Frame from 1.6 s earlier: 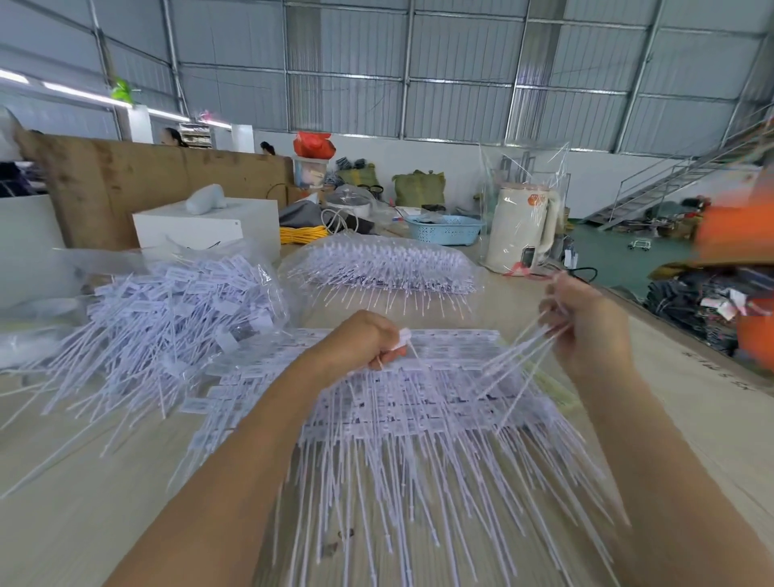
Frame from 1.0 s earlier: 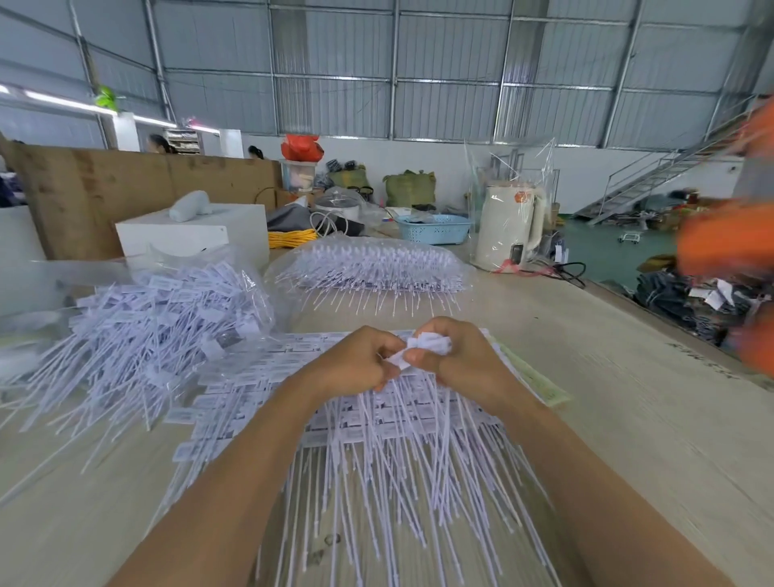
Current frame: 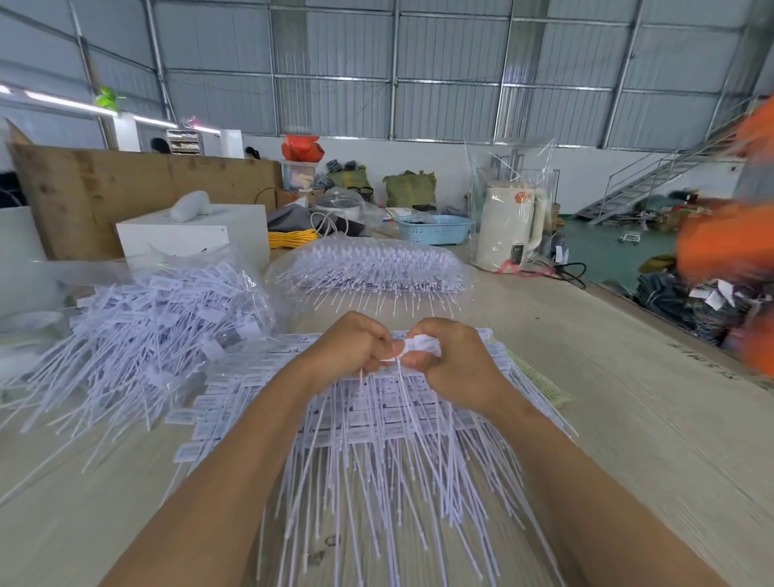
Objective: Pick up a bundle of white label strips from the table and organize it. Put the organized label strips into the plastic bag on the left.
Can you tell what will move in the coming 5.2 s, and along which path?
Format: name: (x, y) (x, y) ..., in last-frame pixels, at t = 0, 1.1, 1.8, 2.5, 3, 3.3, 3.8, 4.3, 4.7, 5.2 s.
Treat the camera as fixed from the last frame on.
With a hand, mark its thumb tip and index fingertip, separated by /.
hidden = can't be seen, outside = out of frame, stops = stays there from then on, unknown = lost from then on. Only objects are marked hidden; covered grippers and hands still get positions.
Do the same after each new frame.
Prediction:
bundle of white label strips: (423, 369) (455, 360) (467, 327) (445, 265) (352, 307) (251, 330) (130, 313) hidden hidden hidden
left hand: (402, 347)/(386, 367) (392, 353)/(408, 356) (487, 383)/(474, 360) (447, 277)/(451, 307) (364, 330)/(371, 333) (239, 358)/(253, 381) (114, 334)/(121, 339) (153, 312)/(144, 308) (369, 390)/(362, 382) (383, 366)/(376, 369)
right hand: (404, 350)/(406, 346) (424, 338)/(433, 344) (457, 283)/(464, 287) (443, 214)/(445, 203) (355, 300)/(344, 301) (240, 342)/(237, 341) (168, 382)/(163, 354) (257, 360)/(242, 347) (417, 359)/(408, 351) (390, 389)/(391, 385)

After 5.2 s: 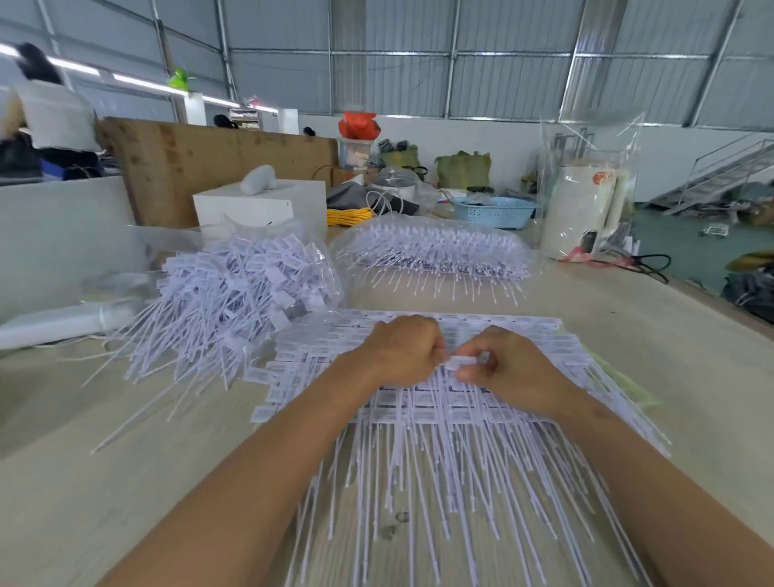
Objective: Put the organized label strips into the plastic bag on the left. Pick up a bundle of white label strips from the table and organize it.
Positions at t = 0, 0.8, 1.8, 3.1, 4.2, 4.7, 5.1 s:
bundle of white label strips: (457, 369) (551, 333) (483, 350) (487, 331) (266, 298) (232, 266) hidden
left hand: (449, 348)/(441, 350) (447, 312)/(434, 337) (462, 315)/(455, 342) (474, 280)/(482, 285) (242, 323)/(231, 358) (248, 277)/(240, 281) (269, 283)/(243, 273)
right hand: (454, 372)/(456, 369) (538, 292)/(544, 298) (469, 332)/(466, 340) (475, 297)/(471, 293) (299, 285)/(314, 264) (330, 347)/(321, 338) (327, 353)/(316, 347)

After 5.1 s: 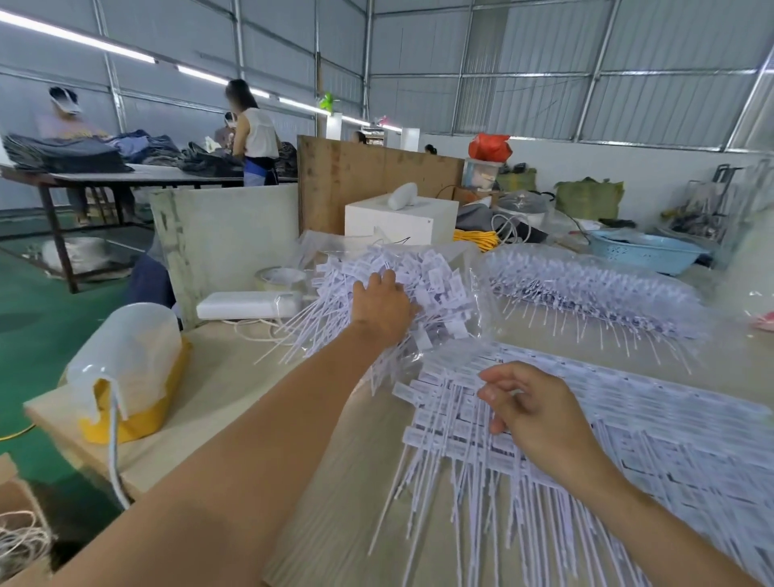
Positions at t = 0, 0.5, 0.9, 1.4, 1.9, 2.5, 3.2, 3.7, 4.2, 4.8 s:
bundle of white label strips: hidden hidden hidden hidden hidden (728, 454) (747, 430) (714, 459) outside outside
clear plastic bag of label strips: (394, 298) (395, 297) (387, 282) (402, 298) (397, 302) stops
left hand: (415, 300)/(390, 286) (399, 361)/(401, 296) (385, 315)/(393, 270) (408, 343)/(396, 277) (414, 343)/(394, 275) (684, 453)/(658, 423) (710, 411)/(677, 386) (645, 438)/(578, 409) outside/(758, 468) (771, 423)/(741, 455)
right hand: (482, 388)/(474, 380) (448, 338)/(425, 332) (488, 318)/(457, 316) (504, 379)/(479, 365) (511, 379)/(490, 333) outside/(772, 438) outside outside outside outside/(764, 451)

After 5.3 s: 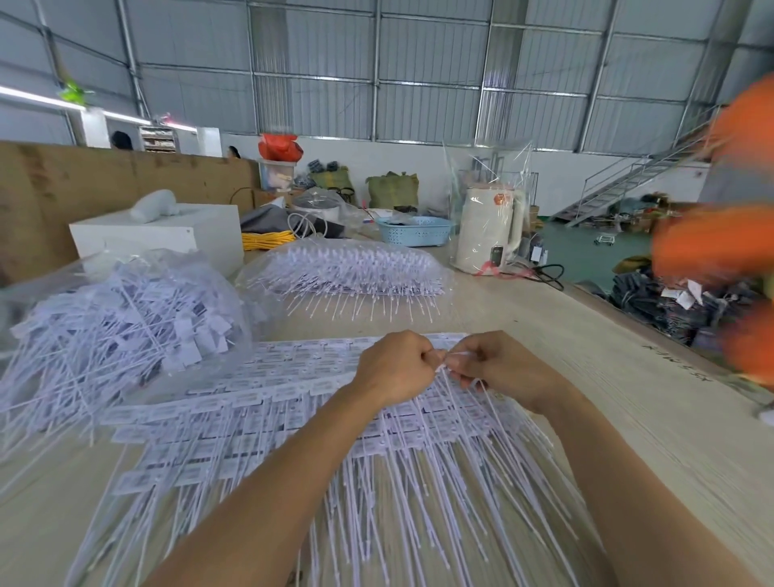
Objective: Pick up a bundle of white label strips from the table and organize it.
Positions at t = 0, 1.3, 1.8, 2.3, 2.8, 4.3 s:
bundle of white label strips: (452, 375) (434, 357) (425, 357) (515, 342) (428, 367) (406, 361)
left hand: (441, 345)/(427, 373) (431, 366)/(421, 348) (414, 338)/(413, 348) (407, 348)/(417, 365) (409, 372)/(412, 331) (383, 354)/(379, 353)
right hand: (446, 360)/(447, 373) (432, 340)/(426, 340) (436, 337)/(433, 339) (498, 304)/(501, 306) (413, 345)/(421, 347) (388, 336)/(393, 336)

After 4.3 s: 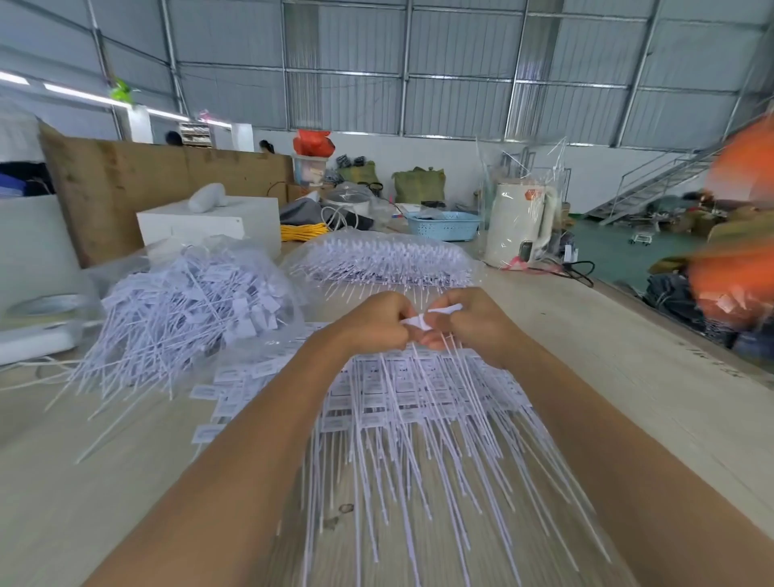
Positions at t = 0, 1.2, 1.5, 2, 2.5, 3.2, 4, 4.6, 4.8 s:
bundle of white label strips: (440, 341) (511, 293) (421, 344) (427, 340) (419, 337) (441, 330) (427, 330) (521, 283) (525, 275)
left hand: (419, 334)/(416, 333) (378, 319)/(389, 325) (393, 331)/(399, 337) (399, 319)/(393, 338) (391, 315)/(390, 326) (389, 342)/(407, 328) (400, 318)/(400, 326) (402, 350)/(410, 351) (450, 365)/(446, 350)
right hand: (425, 318)/(429, 318) (481, 249)/(478, 249) (393, 327)/(398, 324) (406, 325)/(413, 314) (397, 319)/(406, 306) (416, 310)/(419, 294) (404, 320)/(408, 301) (518, 246)/(534, 233) (515, 236)/(535, 223)

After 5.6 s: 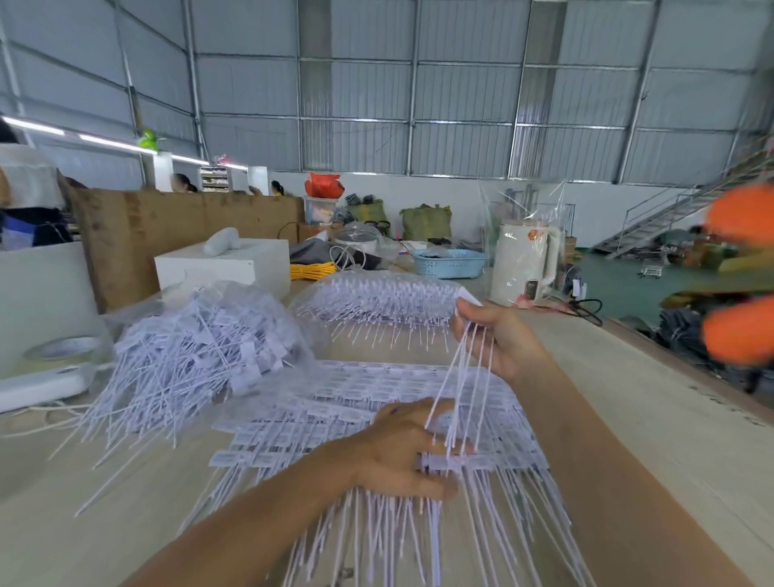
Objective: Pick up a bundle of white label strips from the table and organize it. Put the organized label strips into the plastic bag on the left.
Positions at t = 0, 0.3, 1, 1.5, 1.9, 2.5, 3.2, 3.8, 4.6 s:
bundle of white label strips: (469, 345) (452, 341) (318, 337) (175, 349) hidden hidden hidden hidden hidden
bundle of white label strips: hidden hidden hidden hidden hidden (340, 433) (443, 386) (463, 390) (544, 374)
left hand: (455, 485)/(479, 437) (423, 360)/(430, 359) (305, 364)/(307, 386) (160, 373)/(173, 382) (225, 349)/(227, 329) (275, 365)/(265, 370) (447, 380)/(437, 369) (456, 363)/(446, 383) (435, 356)/(426, 373)
right hand: (452, 307)/(457, 305) (440, 311)/(444, 308) (312, 301)/(304, 303) (248, 379)/(260, 322) (274, 355)/(280, 281) (346, 333)/(335, 335) (452, 342)/(438, 369) (461, 378)/(457, 379) (530, 343)/(530, 345)

